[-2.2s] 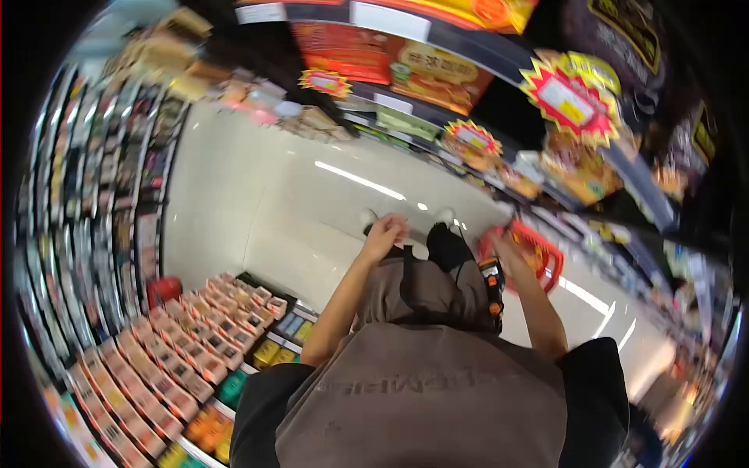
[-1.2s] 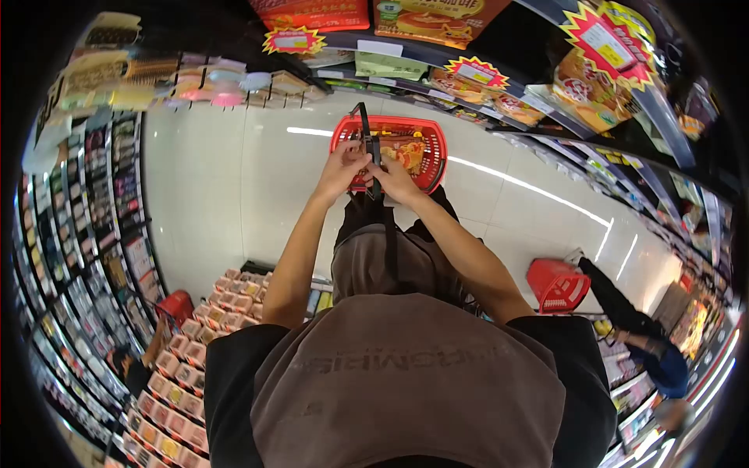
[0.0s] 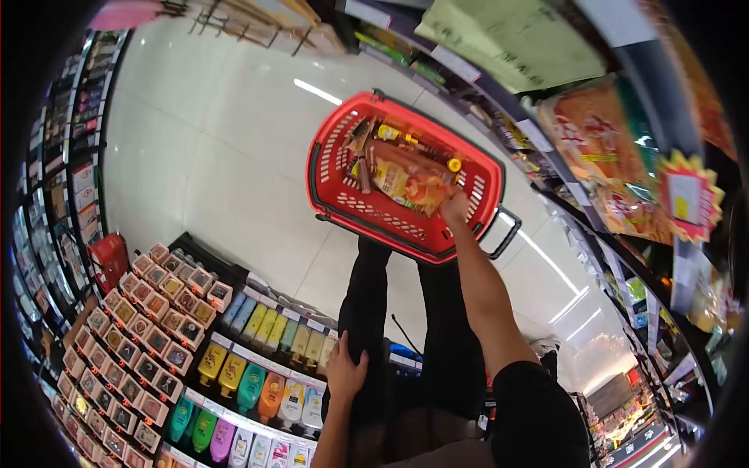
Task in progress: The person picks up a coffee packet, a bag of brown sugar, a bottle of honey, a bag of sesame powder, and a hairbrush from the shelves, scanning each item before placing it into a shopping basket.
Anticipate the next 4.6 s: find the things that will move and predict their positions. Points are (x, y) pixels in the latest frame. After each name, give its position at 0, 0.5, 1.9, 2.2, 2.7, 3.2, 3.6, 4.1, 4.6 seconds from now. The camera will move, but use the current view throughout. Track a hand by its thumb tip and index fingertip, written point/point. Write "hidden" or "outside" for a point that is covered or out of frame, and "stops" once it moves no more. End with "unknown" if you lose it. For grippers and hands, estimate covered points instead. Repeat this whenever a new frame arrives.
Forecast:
orange-brown coffee packet: (412, 181) hidden hidden hidden outside (669, 453) hidden hidden (719, 191)
left hand: (365, 354)/(342, 332) outside outside/(642, 454) unknown

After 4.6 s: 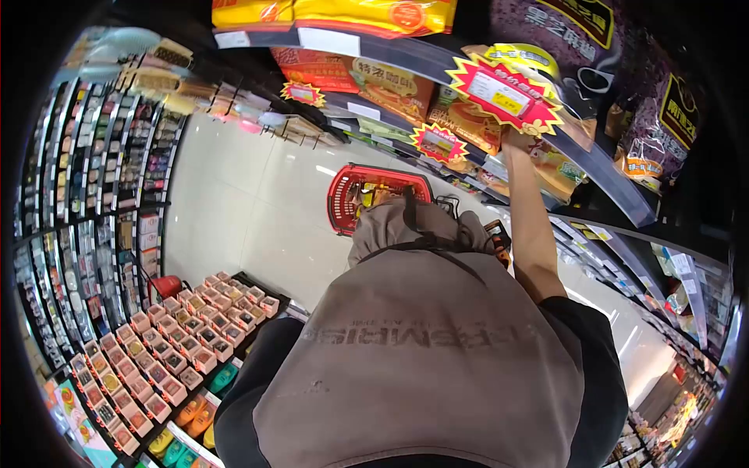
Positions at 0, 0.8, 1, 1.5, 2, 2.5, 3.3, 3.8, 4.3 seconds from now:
left hand: (367, 225)/(362, 207) (330, 269)/(330, 253) (337, 272)/(338, 256) (342, 258)/(346, 247) (361, 75)/(341, 56) (368, 165)/(364, 152) (350, 260)/(349, 256) (356, 257)/(355, 253) (371, 264)/(369, 260)
right hand: (504, 107)/(506, 97) (497, 134)/(512, 122) (495, 131)/(510, 120) (495, 126)/(512, 120) (514, 121)/(529, 112) (498, 194)/(506, 192) (429, 259)/(434, 259) (427, 261)/(428, 264) (442, 268)/(443, 270)

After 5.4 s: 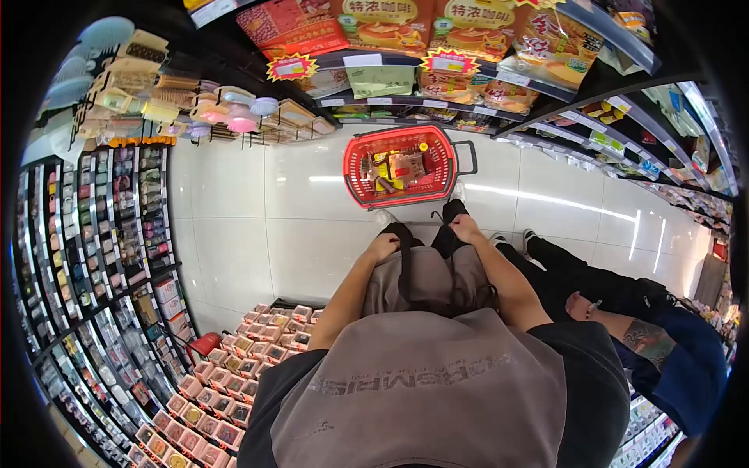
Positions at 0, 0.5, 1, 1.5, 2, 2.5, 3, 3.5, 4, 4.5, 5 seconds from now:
clear and red bag of brown sugar: (406, 166) (406, 166) (405, 165) (407, 170) (421, 172) (406, 193) (457, 202) (466, 160) (589, 140) (611, 151) (639, 190)
left hand: (401, 243)/(401, 240) (381, 259)/(376, 256) (384, 263)/(371, 254) (374, 253)/(366, 251) (381, 254)/(372, 253) (380, 248)/(373, 249) (369, 215)/(409, 206) (455, 188)/(476, 180) (576, 143)/(579, 156) (634, 168)/(626, 156) (653, 180)/(648, 181)
right hand: (451, 221)/(454, 224) (416, 230)/(419, 231) (395, 165)/(397, 164) (400, 161)/(399, 156) (409, 178)/(407, 176) (419, 198)/(410, 193) (533, 198)/(534, 205) (603, 173)/(594, 150) (637, 134)/(625, 125) (644, 151)/(633, 149) (659, 184)/(649, 181)

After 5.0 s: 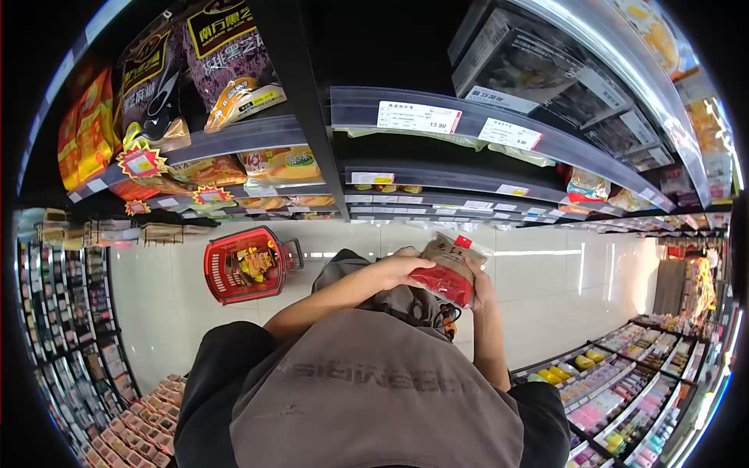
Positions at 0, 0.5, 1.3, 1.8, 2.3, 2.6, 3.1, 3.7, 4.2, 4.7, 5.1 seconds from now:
clear and red bag of brown sugar: (448, 269) (459, 246) (485, 212) (489, 205) (493, 199) (489, 198) (484, 199) hidden hidden hidden hidden
left hand: (433, 263)/(436, 264) (449, 241)/(450, 242) (484, 203)/(480, 203) (500, 191)/(494, 174) (487, 200)/(476, 186) (475, 190)/(464, 179) (477, 181)/(471, 175) (478, 205)/(469, 196) (366, 307)/(359, 312) (325, 328)/(326, 332) (257, 329)/(261, 329)
right hand: (468, 259)/(458, 256) (473, 236)/(461, 237) (493, 188)/(488, 185) (509, 157)/(504, 152) (500, 185)/(498, 175) (502, 196)/(500, 186) (493, 202)/(491, 193) (493, 201)/(494, 191) (421, 241)/(426, 233) (312, 247)/(318, 242) (250, 244)/(257, 243)

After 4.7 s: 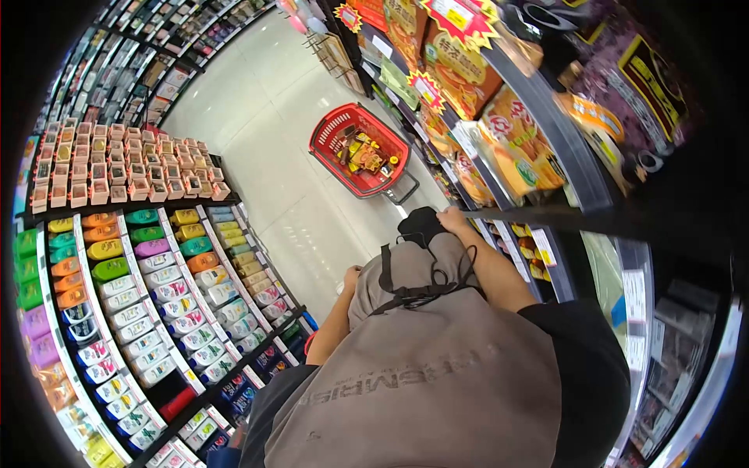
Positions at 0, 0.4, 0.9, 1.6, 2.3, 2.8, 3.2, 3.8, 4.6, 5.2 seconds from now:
honey bottle with yellow cap: (391, 161) (391, 161) (391, 161) (391, 161) (391, 161) (412, 158) (395, 154) (326, 98) (433, 182) (520, 294)
left hand: (370, 268)/(364, 270) (325, 209)/(326, 212) (277, 141)/(278, 145) (281, 147)/(284, 149) (285, 157)/(285, 154) (317, 134)/(315, 129) (316, 143)/(313, 136) (315, 82)/(334, 104) (433, 177)/(420, 187) (513, 279)/(507, 281)
right hand: (436, 214)/(442, 215) (403, 155)/(408, 161) (373, 185)/(375, 193) (341, 215)/(343, 224) (339, 205)/(342, 211) (412, 154)/(423, 160) (392, 155)/(404, 157) (376, 111)/(384, 116) (453, 172)/(447, 173) (532, 300)/(531, 303)

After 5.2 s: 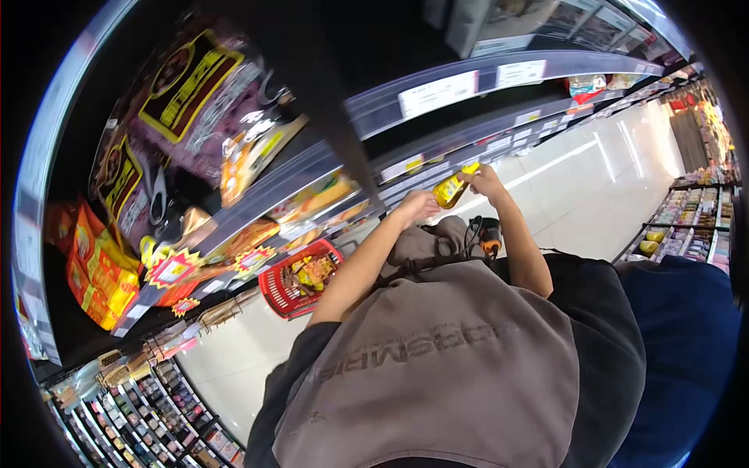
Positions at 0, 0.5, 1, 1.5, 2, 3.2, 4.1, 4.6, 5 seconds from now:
left hand: (436, 196)/(439, 200) (481, 159)/(474, 151) (465, 160)/(454, 148) (467, 175)/(458, 170) (384, 296)/(378, 297) (402, 207)/(390, 205) (403, 163)/(390, 154) unknown
right hand: (459, 176)/(463, 176) (478, 143)/(474, 135) (462, 147)/(458, 143) (462, 153)/(458, 140) (432, 238)/(435, 235) (459, 149)/(461, 135) (451, 156)/(441, 143) (447, 158)/(437, 145) (443, 153)/(434, 138)

